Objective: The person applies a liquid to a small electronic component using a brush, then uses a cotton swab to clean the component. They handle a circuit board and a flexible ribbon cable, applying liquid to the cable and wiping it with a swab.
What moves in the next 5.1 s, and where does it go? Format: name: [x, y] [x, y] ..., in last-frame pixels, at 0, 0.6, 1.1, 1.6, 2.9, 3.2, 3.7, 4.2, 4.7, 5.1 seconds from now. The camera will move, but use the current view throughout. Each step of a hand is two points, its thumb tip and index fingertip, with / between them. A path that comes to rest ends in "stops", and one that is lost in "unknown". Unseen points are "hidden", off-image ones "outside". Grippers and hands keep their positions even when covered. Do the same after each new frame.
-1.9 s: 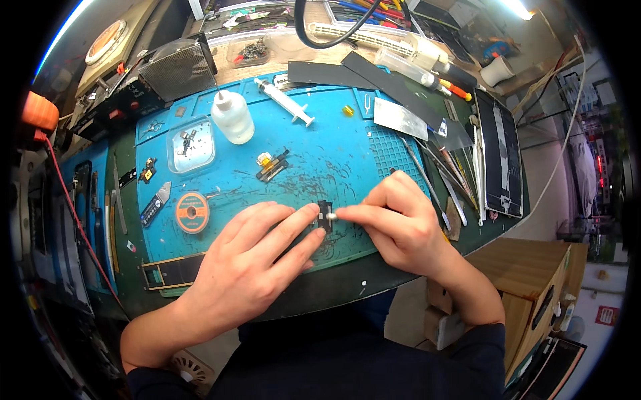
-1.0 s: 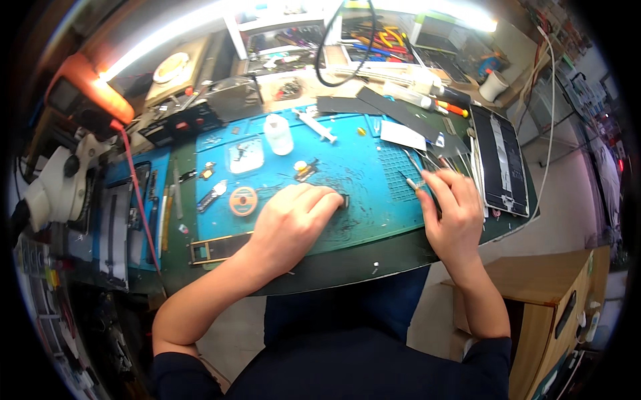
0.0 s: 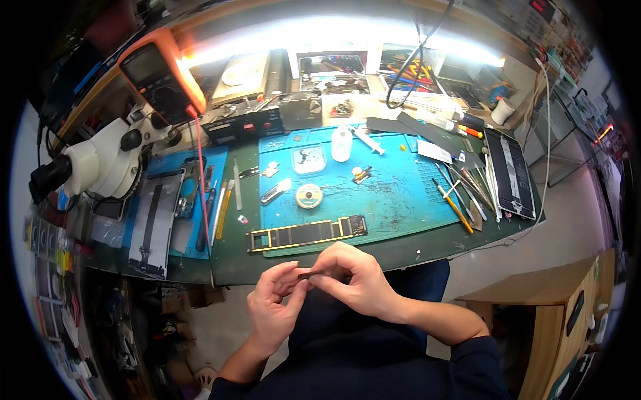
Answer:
small black flex cable connector: [312, 274] [389, 225] [389, 225] hidden [341, 253] [327, 252] [314, 241] hidden hidden hidden
long black circuit board with gold edges: [307, 234] [314, 235] [402, 181] [472, 198] [410, 215] [371, 220] [381, 214] stops
thin silver metal plate: [435, 151] [435, 151] [435, 151] [435, 151] [435, 151] [435, 151] [435, 151] [435, 151] [430, 150] [393, 182]
left hand: [303, 283]/[291, 258] [292, 251]/[293, 232] [352, 245]/[370, 225] [383, 241]/[396, 220] [339, 257]/[344, 251] [322, 253]/[327, 249] [311, 250]/[312, 243] [319, 261]/[324, 253] [318, 257]/[326, 245] [310, 254]/[312, 247]
right hand: [313, 284]/[313, 269] [394, 228]/[394, 199] [412, 217]/[412, 205] [454, 213]/[458, 198] [388, 235]/[382, 228] [371, 251]/[361, 251] [384, 227]/[376, 210] [380, 227]/[374, 211] [433, 172]/[433, 156] [435, 177]/[432, 171]

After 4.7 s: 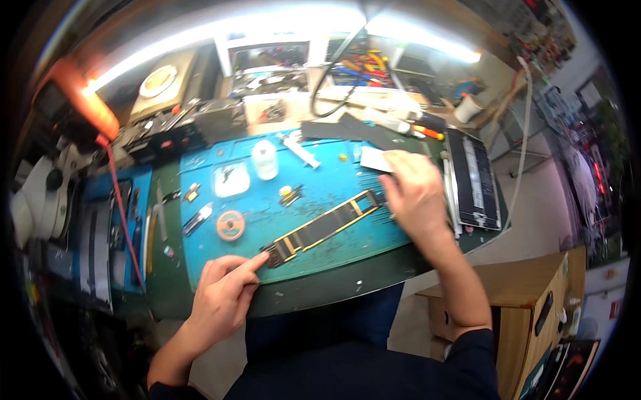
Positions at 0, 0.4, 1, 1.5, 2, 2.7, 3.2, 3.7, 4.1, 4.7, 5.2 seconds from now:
small black flex cable connector: hidden hidden hidden [256, 295] [236, 294] [241, 248] [239, 246] [230, 253] [224, 258] [214, 265] [217, 264]
long black circuit board with gold edges: [324, 227] [324, 227] [324, 227] [326, 234] [324, 233] [331, 236] [332, 233] [344, 248] stops
thin silver metal plate: [378, 159] [330, 202] [243, 279] [254, 270] [252, 266] [260, 254] [261, 244] [265, 234] stops
left hand: [252, 285]/[257, 275] [241, 286]/[240, 282] [232, 287]/[228, 281] [251, 296]/[250, 293] [238, 306]/[249, 289] [266, 278]/[255, 249] [265, 273]/[254, 247] [260, 263]/[255, 242] [230, 262]/[243, 250] [193, 273]/[198, 279] [181, 253]/[188, 250]
right hand: [382, 182]/[381, 164] [382, 195]/[377, 190] [306, 263]/[288, 234] [321, 250]/[304, 238] [319, 246]/[306, 234] [330, 250]/[319, 238] [331, 247]/[321, 235] [349, 243]/[351, 231] [410, 190]/[411, 186] [456, 201]/[463, 191] [498, 221]/[499, 218]

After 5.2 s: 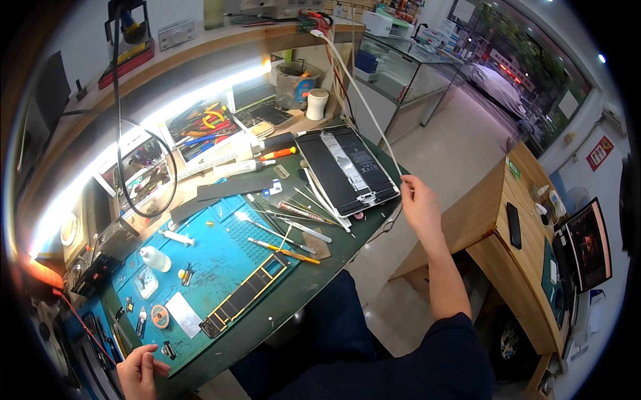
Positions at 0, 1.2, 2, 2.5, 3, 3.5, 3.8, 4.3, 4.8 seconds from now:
tablet housing with black battery: [347, 168] [347, 151] [343, 168] [335, 169] stops
crumpled white wipe: hidden hidden [259, 194] [204, 301] [203, 304] [194, 280] [205, 253] [284, 173] [284, 173]
left hand: [146, 353]/[151, 349] [312, 171]/[305, 169] [248, 198]/[247, 189] [204, 343]/[188, 324] [227, 351]/[208, 335] [224, 349]/[208, 336] [219, 347]/[204, 335] [178, 357]/[165, 341] [180, 357]/[165, 337]
right hand: [396, 185]/[398, 181] [393, 149]/[399, 156] [369, 174]/[378, 170] [210, 300]/[197, 300] [203, 307]/[203, 300] [193, 288]/[196, 284] [206, 259]/[208, 255] [265, 284]/[235, 274] [270, 301]/[245, 295]

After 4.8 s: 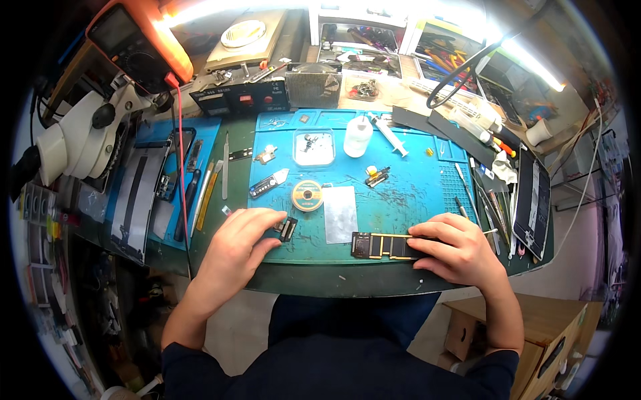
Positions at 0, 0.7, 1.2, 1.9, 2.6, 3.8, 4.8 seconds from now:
small black flex cable connector: [285, 229] [318, 233] [318, 234] [318, 233] [322, 236] [328, 236] [328, 236]
long black circuit board with gold edges: [407, 247] [404, 234] [390, 246] [395, 242] [387, 245] stops
left hand: [278, 245]/[283, 217] [303, 243]/[314, 216] [303, 241]/[308, 227] [304, 244]/[309, 229] [305, 248]/[315, 230] [305, 265]/[323, 237] [311, 268]/[324, 236]
right hand: [419, 261]/[412, 242] [422, 239]/[407, 224] [408, 244]/[394, 227] stops

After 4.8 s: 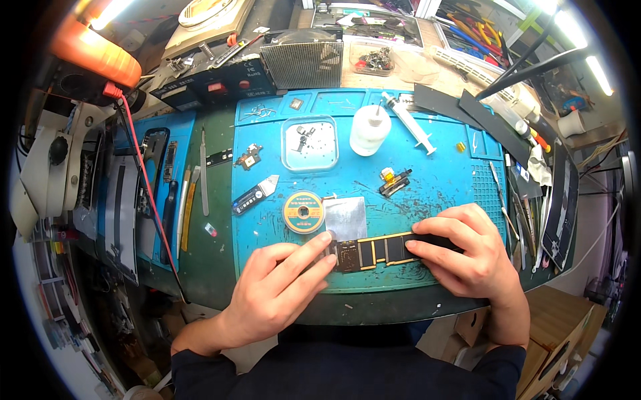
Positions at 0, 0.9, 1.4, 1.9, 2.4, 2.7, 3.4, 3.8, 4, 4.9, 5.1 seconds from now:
left hand: [315, 284]/[329, 253] [328, 283]/[325, 252] [325, 285]/[327, 259] [326, 285]/[333, 259] [327, 288]/[334, 259] [329, 287]/[335, 258] [331, 287]/[335, 258] [329, 285]/[331, 255] [328, 285]/[331, 255] stops
right hand: [430, 261]/[414, 245] [432, 261]/[414, 246] [432, 265]/[413, 248] [434, 267]/[414, 249] [434, 268]/[415, 249] [413, 287]/[389, 265] [385, 289]/[350, 266] [381, 285]/[352, 261] [382, 284]/[354, 260] unknown

